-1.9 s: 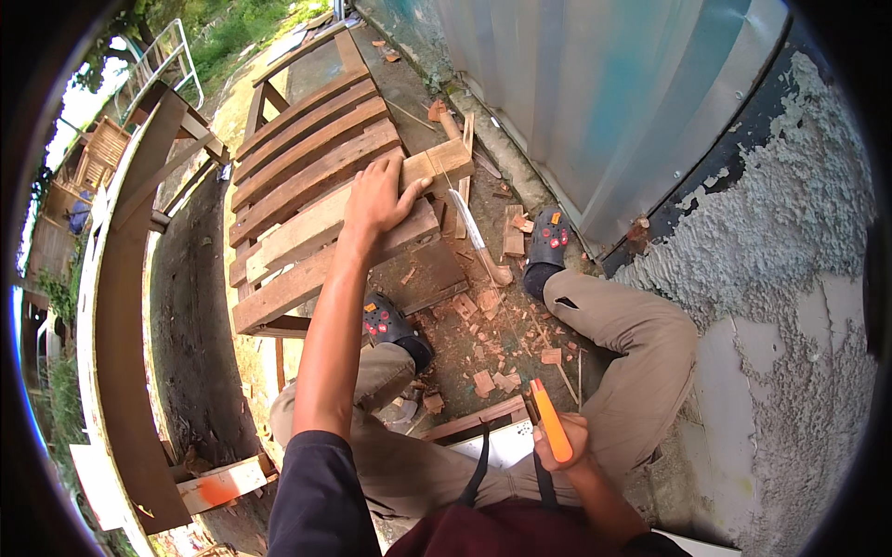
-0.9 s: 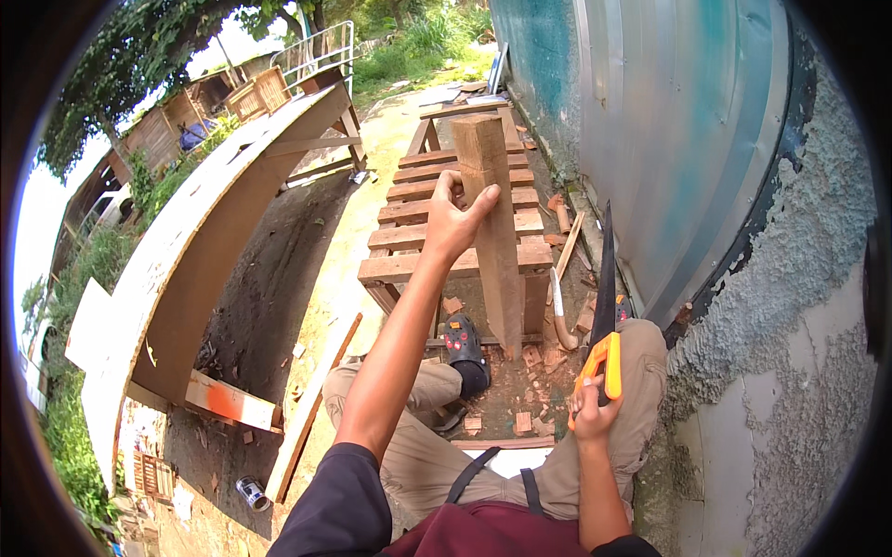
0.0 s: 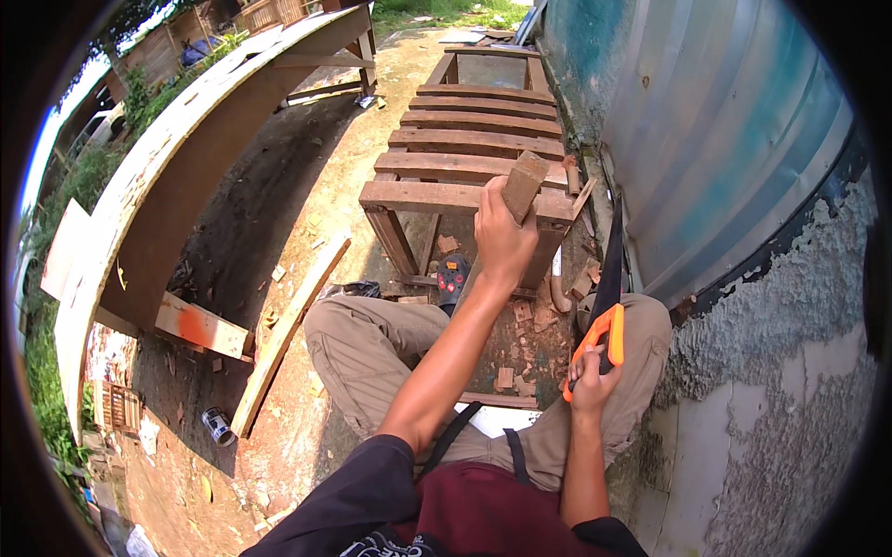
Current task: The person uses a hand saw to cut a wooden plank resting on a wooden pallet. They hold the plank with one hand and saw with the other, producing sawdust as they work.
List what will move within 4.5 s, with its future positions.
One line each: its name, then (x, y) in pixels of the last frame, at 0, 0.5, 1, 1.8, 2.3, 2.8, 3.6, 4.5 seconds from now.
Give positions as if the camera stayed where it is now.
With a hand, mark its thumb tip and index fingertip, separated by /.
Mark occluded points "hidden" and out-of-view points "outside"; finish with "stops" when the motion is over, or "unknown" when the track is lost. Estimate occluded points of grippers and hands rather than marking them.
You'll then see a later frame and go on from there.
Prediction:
hand saw with orange handle: (608, 295) (619, 302) (643, 325) (644, 329) (644, 327) (641, 330) (641, 327) (632, 260)
notched wooden plank: (495, 240) (494, 210) (494, 180) (512, 195) (500, 187) (500, 189) (498, 195) (499, 175)
left hand: (531, 209)/(505, 178) (558, 193)/(572, 157) (572, 202)/(594, 181) (567, 214)/(588, 187) (563, 213)/(559, 181) (551, 208)/(541, 181) (548, 214)/(546, 186) (556, 198)/(535, 172)
right hand: (589, 345)/(589, 358) (598, 345)/(599, 357) (621, 363)/(620, 372) (620, 368)/(614, 379) (621, 367)/(618, 379) (621, 365)/(618, 377) (623, 362)/(617, 375) (609, 311)/(604, 314)

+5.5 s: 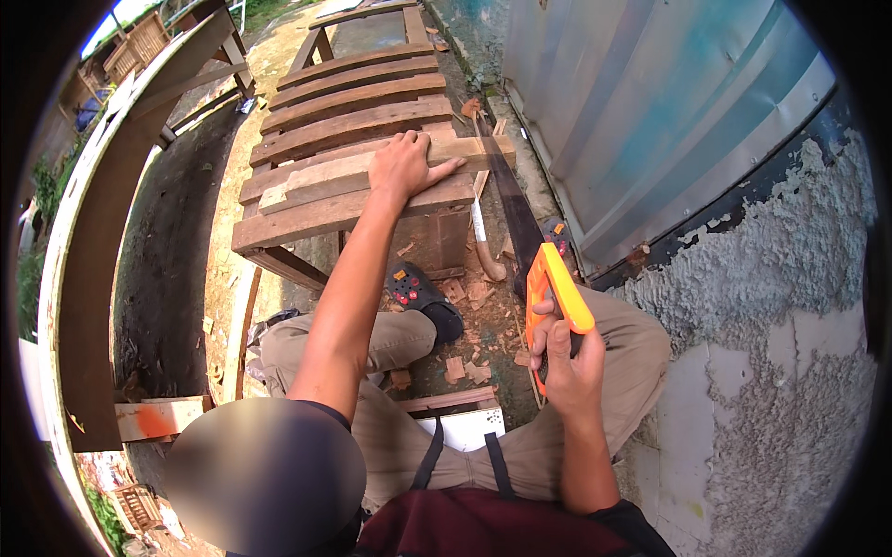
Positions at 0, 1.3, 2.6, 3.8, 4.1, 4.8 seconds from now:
hand saw with orange handle: (528, 240) (485, 122) (474, 116) (485, 111) (533, 231) (487, 136)
left hand: (462, 163)/(421, 145) (437, 146)/(417, 146) (437, 148)/(418, 147) (443, 142)/(423, 144) (438, 151)/(417, 152) (437, 148)/(417, 150)
right hand: (556, 321)/(539, 310) (494, 142)/(501, 176) (490, 128)/(502, 133) (503, 114)/(516, 128) (568, 262)/(575, 253) (516, 152)/(527, 158)

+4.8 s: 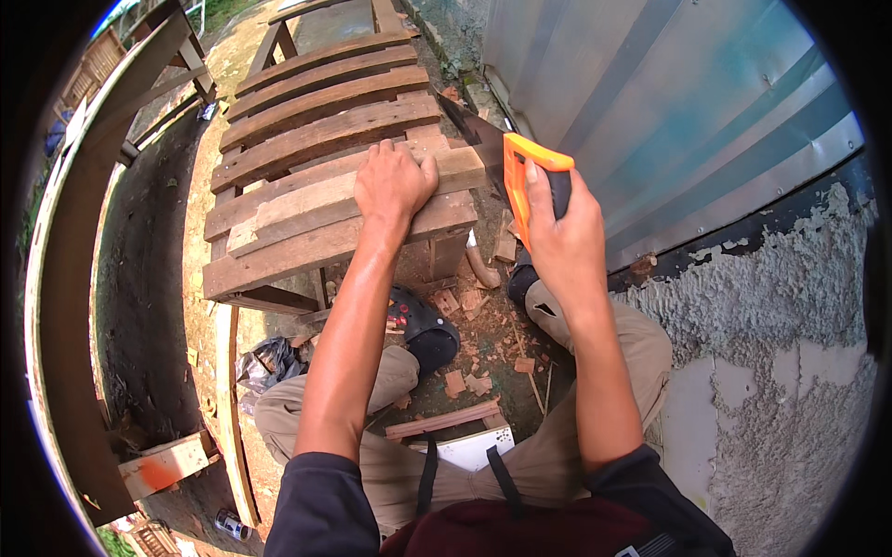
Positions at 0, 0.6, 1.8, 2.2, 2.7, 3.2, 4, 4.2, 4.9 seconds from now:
hand saw with orange handle: (499, 156) (494, 124) (599, 352) (611, 405) (590, 340) (656, 319) (627, 325) (615, 317) (603, 322)
notched wooden plank: (360, 194) (369, 186) (362, 191) (364, 198) (334, 147) (439, 242) (443, 296) (446, 285) (466, 266)
left hand: (427, 157)/(403, 159) (430, 155)/(408, 157) (450, 168)/(398, 156) (446, 175)/(396, 167) (356, 85)/(331, 118) (423, 217)/(420, 188) (456, 284)/(404, 266) (462, 273)/(434, 254) (485, 255)/(450, 231)
right hand: (539, 180)/(545, 180) (517, 142)/(528, 152) (641, 431)/(636, 410) (623, 474)/(632, 455) (601, 442)/(595, 444) (637, 390)/(624, 396) (613, 390)/(608, 389) (602, 386)/(598, 384) (598, 389)/(591, 395)

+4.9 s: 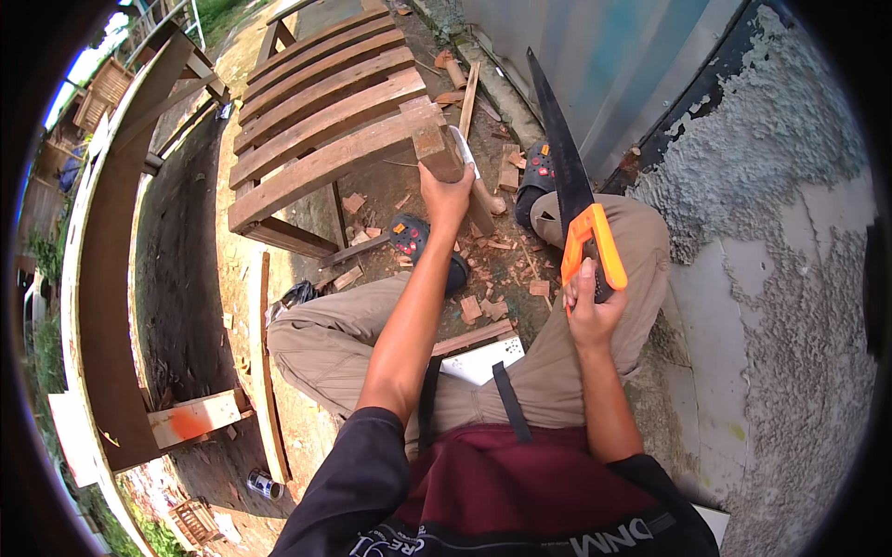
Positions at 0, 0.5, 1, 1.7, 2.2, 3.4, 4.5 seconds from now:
hand saw with orange handle: (574, 191) (568, 190) (566, 190) (553, 192) (492, 215) (457, 224) (469, 226)
notched wooden plank: (454, 178) (436, 191) (442, 180) (439, 170) stops
left hand: (470, 166)/(435, 150) (451, 179)/(422, 167) (466, 171)/(430, 157) (460, 170)/(435, 172) (432, 154)/(422, 129) (430, 140)/(424, 127) (432, 140)/(420, 130)
right hand: (585, 262)/(581, 273) (581, 261)/(577, 266) (577, 262)/(574, 266) (564, 265)/(561, 274) (500, 297)/(507, 298) (452, 294)/(463, 308) (472, 303)/(485, 317)

